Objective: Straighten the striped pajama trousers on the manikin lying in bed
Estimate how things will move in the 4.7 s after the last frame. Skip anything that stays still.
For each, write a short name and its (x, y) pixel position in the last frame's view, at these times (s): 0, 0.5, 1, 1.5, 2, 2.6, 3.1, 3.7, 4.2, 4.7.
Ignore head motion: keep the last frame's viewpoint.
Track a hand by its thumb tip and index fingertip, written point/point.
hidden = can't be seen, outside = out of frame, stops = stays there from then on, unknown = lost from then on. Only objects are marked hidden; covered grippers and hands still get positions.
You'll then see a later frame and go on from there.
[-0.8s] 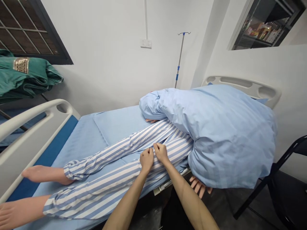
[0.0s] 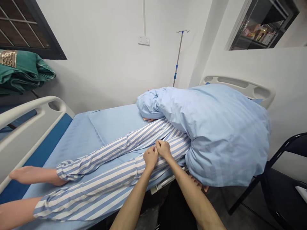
left hand: (154, 148)/(156, 153) (157, 142)/(158, 147) (158, 145)/(160, 147) (162, 142)/(164, 147) (159, 148)/(161, 150) (164, 141)/(166, 145) (166, 142)/(167, 148) (169, 138)/(171, 141) (165, 140)/(166, 147) (72, 183)/(75, 188)
right hand: (157, 141)/(157, 147) (160, 138)/(160, 146) (160, 140)/(160, 146) (165, 136)/(167, 143) (160, 141)/(161, 146) (167, 136)/(168, 143) (168, 136)/(168, 142) (171, 132)/(172, 139) (176, 133)/(176, 139) (175, 135)/(176, 140)

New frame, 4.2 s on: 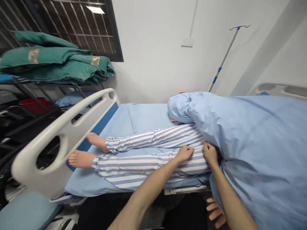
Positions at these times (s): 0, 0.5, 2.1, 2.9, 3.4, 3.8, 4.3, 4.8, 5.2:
left hand: (190, 147)/(190, 155) (113, 154)/(113, 158) (118, 153)/(121, 153) unknown
right hand: (205, 144)/(203, 150) (203, 146)/(202, 151) (118, 146)/(117, 155) (126, 147)/(124, 155) (128, 149)/(129, 157) (133, 147)/(131, 154) (138, 146)/(140, 154) (142, 146)/(142, 154) (143, 145)/(146, 153)

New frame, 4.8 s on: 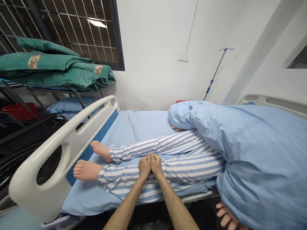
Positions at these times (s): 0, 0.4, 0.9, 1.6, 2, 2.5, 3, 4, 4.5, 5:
left hand: (149, 154)/(151, 161) (150, 156)/(152, 164) (155, 149)/(154, 157) (156, 151)/(156, 159) (158, 151)/(158, 159) (160, 153)/(158, 162) (166, 152)/(165, 161) (170, 152)/(169, 160) (171, 156)/(173, 163) (174, 152)/(174, 161)
right hand: (151, 153)/(151, 161) (152, 151)/(155, 160) (158, 152)/(158, 160) (158, 152)/(156, 160) (160, 152)/(158, 159) (168, 152)/(169, 160) (169, 152)/(170, 160) (173, 152)/(171, 159) (176, 152)/(175, 160) (178, 151)/(176, 159)

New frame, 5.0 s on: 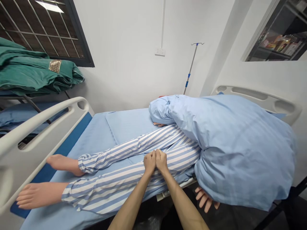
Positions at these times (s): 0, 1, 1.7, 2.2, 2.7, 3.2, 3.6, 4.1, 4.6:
left hand: (154, 150)/(154, 159) (160, 149)/(159, 156) (161, 151)/(160, 158) (167, 148)/(169, 156) (169, 147)/(169, 156) (174, 145)/(177, 152) (175, 145)/(177, 154) (181, 142)/(183, 148) (183, 143)/(185, 148)
right hand: (157, 149)/(156, 157) (163, 147)/(161, 154) (168, 146)/(167, 153) (171, 145)/(171, 152) (176, 144)/(177, 151) (177, 141)/(178, 149) (182, 139)/(184, 146) (184, 138)/(186, 144) (191, 139)/(191, 144)

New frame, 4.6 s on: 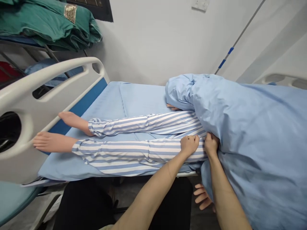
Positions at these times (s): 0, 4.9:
left hand: (196, 137)/(196, 142) (93, 114)/(90, 112)
right hand: (208, 135)/(205, 140) (66, 126)/(82, 111)

